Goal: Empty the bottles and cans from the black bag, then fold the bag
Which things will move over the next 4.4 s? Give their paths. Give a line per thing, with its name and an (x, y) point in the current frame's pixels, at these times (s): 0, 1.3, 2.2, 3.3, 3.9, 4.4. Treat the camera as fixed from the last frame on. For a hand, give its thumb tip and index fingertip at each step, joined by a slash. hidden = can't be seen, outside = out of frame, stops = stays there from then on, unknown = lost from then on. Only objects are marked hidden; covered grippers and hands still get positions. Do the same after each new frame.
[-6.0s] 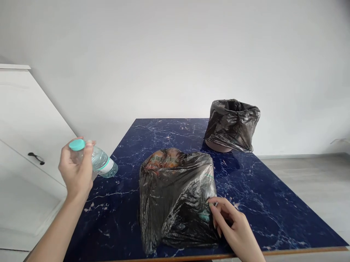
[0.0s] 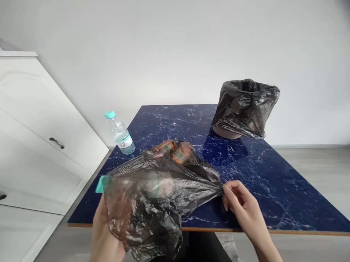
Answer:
clear plastic bottle with teal cap: (138, 186) (106, 147) stops
black plastic bag: (167, 195) (186, 197) (187, 195) (192, 198) (213, 199) (214, 199)
left hand: (117, 190)/(117, 175) (113, 144)/(88, 135) (171, 189)/(181, 172) (186, 179)/(191, 159) (115, 184)/(119, 170) unknown
right hand: (225, 186)/(224, 194) (249, 180)/(248, 187) (247, 179)/(246, 186) (223, 181)/(226, 176) (266, 186)/(263, 183) (264, 186)/(261, 184)

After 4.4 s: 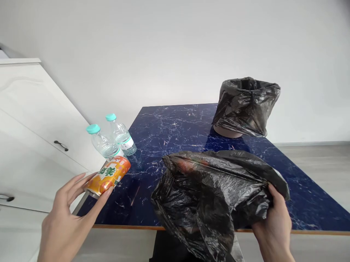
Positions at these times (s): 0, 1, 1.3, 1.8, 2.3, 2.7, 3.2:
orange soda can: hidden hidden hidden hidden (188, 186) (135, 159) (145, 139)
black plastic bag: (216, 199) (215, 198) (218, 198) (219, 196) (220, 206) stops

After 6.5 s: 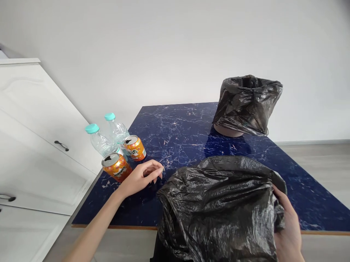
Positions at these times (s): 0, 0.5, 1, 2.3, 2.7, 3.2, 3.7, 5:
black plastic bag: (220, 207) (221, 209) (219, 213) (216, 213) (214, 205) (210, 205) (200, 200) (198, 192)
left hand: (162, 169)/(162, 172) (184, 200)/(185, 200) (175, 184)/(172, 172) unknown

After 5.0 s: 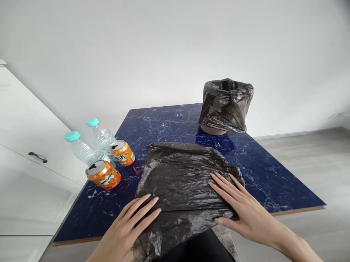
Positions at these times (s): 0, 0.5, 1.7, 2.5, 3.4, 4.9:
black plastic bag: (187, 193) (180, 187) (188, 187) (180, 183) (180, 181) (196, 187)
left hand: (148, 239)/(161, 214) (135, 190)/(140, 185) (187, 191)/(183, 167) (167, 182)/(167, 166) (163, 182)/(164, 164) (151, 221)/(173, 187)
right hand: (217, 218)/(210, 184) (231, 207)/(216, 197) (191, 192)/(186, 170) unknown

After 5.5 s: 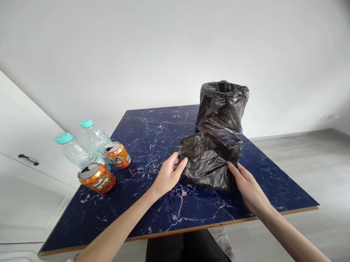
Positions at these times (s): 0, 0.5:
black plastic bag: (210, 161) (204, 166)
left hand: (188, 159)/(189, 158) (193, 162)/(196, 154)
right hand: (228, 163)/(221, 159) (214, 166)/(213, 147)

